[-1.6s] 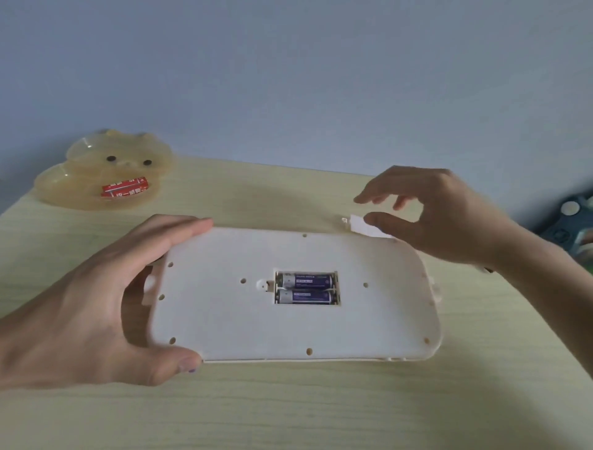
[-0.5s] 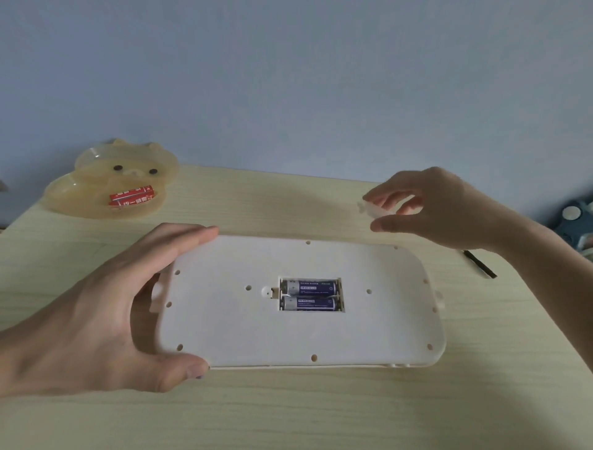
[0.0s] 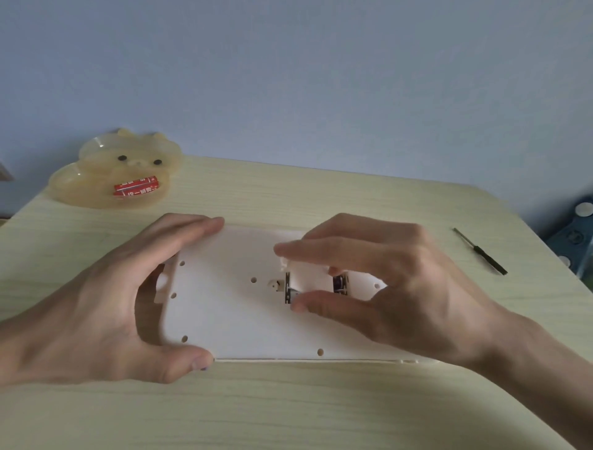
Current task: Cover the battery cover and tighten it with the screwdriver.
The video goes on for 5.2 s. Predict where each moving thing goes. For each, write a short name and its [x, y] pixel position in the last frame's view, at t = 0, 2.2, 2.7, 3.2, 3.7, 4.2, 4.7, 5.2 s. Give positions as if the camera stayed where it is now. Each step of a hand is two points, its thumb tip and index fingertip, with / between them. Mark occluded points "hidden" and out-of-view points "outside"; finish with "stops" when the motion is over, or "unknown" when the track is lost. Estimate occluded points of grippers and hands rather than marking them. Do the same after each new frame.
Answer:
white battery cover: [310, 277] [318, 290] stops
small black screwdriver: [481, 252] [482, 251] [385, 235] [317, 273] [315, 280] [299, 277] [307, 276] [305, 274]
left hand: [226, 359]/[249, 224] [214, 234]/[210, 224] [219, 389]/[246, 234] [195, 379]/[228, 229] stops
right hand: [302, 294]/[286, 248] [490, 256]/[490, 259] [393, 242]/[399, 229] [345, 272]/[333, 272] [338, 274]/[332, 278] [279, 251]/[327, 264] [313, 245]/[348, 279] [311, 248]/[338, 273]

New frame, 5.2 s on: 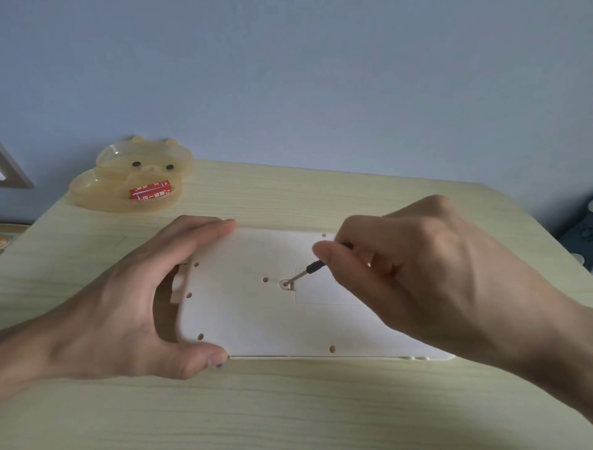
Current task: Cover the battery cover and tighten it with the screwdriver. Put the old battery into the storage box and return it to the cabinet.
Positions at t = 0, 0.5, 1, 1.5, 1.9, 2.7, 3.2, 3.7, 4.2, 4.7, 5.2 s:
small black screwdriver: [316, 266] [323, 270] [339, 254] [378, 202] [379, 220] [368, 212] [368, 212] [368, 212] [368, 212] [368, 212] hidden
yellow bear-face storage box: [130, 177] [130, 177] [130, 177] [130, 177] [130, 177] [136, 176] [232, 189] [278, 197] [283, 188] [286, 204] [289, 204]
left hand: [209, 372]/[239, 229] [211, 372]/[237, 228] [210, 373]/[238, 232] [209, 369]/[238, 232] [212, 377]/[239, 230] [136, 192]/[145, 162] [244, 208]/[242, 179] [272, 158]/[263, 158] [242, 136]/[244, 132] [258, 188]/[267, 170] [265, 223]/[274, 181]
right hand: [321, 244]/[347, 269] [329, 247]/[374, 278] [338, 247]/[358, 268] [384, 201]/[384, 208] [383, 220]/[382, 219] [343, 199]/[342, 192] [337, 204]/[336, 196] [332, 193]/[334, 184] [330, 152]/[335, 168] [322, 193]/[328, 186] [314, 227]/[314, 178]

